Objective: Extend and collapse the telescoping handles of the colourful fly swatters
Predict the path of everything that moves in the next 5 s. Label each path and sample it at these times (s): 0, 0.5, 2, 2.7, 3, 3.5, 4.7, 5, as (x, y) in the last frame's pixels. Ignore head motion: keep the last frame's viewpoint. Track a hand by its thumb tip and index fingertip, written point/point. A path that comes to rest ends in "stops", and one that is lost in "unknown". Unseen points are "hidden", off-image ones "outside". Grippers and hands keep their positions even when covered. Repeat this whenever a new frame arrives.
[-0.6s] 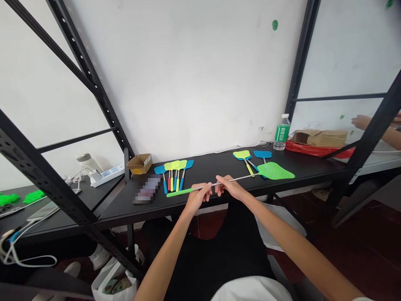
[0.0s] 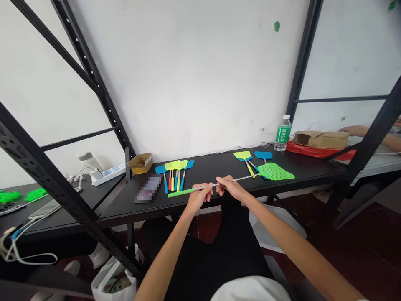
left hand: (213, 183)/(212, 196) (213, 183)/(213, 196) (212, 185)/(212, 184) (206, 180)/(206, 186) (203, 177)/(204, 185) (206, 180)/(207, 186) (206, 179)/(203, 187) (209, 183)/(209, 184)
right hand: (216, 178)/(217, 192) (216, 178)/(217, 192) (218, 174)/(215, 186) (214, 180)/(211, 186) (213, 181)/(210, 185) (217, 178)/(214, 184) (216, 180)/(211, 184) (217, 176)/(212, 187)

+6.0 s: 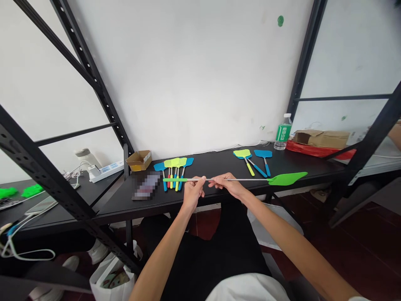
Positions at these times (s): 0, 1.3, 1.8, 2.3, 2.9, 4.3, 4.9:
left hand: (206, 178)/(204, 184) (206, 178)/(206, 183) (213, 186)/(213, 182) (210, 182)/(211, 180) (208, 180)/(209, 180) (204, 177)/(204, 185) (207, 180)/(210, 180)
right hand: (215, 179)/(210, 183) (216, 179)/(210, 182) (217, 177)/(211, 188) (216, 178)/(211, 186) (217, 178)/(210, 181) (216, 178)/(210, 182) (222, 167)/(216, 182)

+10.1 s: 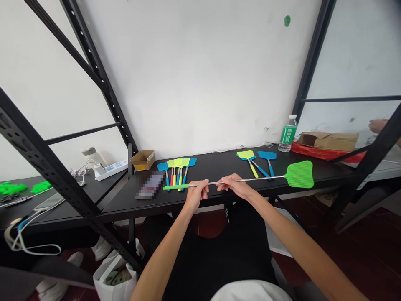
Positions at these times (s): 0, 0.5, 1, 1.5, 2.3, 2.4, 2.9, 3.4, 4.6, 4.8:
left hand: (209, 179)/(209, 192) (212, 182)/(213, 189) (213, 184)/(214, 189) (208, 179)/(208, 192) (213, 184)/(214, 184) (212, 183)/(214, 183) (205, 177)/(206, 189) (198, 175)/(196, 187) (202, 178)/(202, 187) (202, 178)/(202, 187)

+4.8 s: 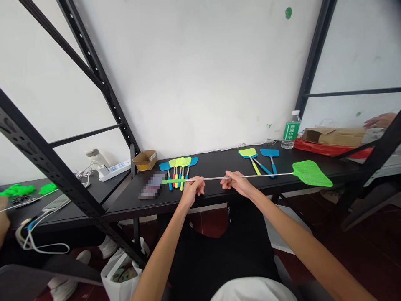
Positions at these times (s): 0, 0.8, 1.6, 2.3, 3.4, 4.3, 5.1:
green telescoping fly swatter: (245, 176) (246, 176) (249, 174) (253, 136) (204, 173) (187, 170) (188, 169)
left hand: (204, 177)/(204, 186) (204, 177)/(205, 186) (219, 186)/(215, 199) (232, 184)/(235, 189) (212, 177)/(210, 173) (191, 165)/(188, 163) (192, 163)/(191, 162)
right hand: (226, 171)/(222, 183) (226, 172)/(222, 183) (225, 171)/(221, 178) (233, 162)/(228, 173) (209, 204)/(213, 216) (211, 189)/(213, 197) (214, 183)/(207, 196)

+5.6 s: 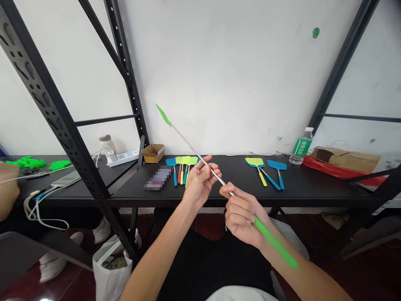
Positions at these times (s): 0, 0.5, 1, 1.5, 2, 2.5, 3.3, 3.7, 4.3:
green telescoping fly swatter: (207, 164) (199, 162) (203, 160) (195, 155) (202, 162) (204, 161) (204, 165) stops
left hand: (214, 165)/(210, 158) (206, 163)/(202, 159) (216, 167)/(218, 160) (213, 165)/(210, 165) (211, 163)/(210, 162) (214, 165)/(213, 163) (208, 163)/(207, 163) stops
right hand: (230, 187)/(233, 191) (220, 189)/(218, 202) (230, 182)/(232, 193) (223, 189)/(223, 201) (228, 183)/(224, 196) (227, 186)/(230, 197) (225, 186)/(220, 201) (228, 182)/(230, 193) (223, 186)/(224, 203)

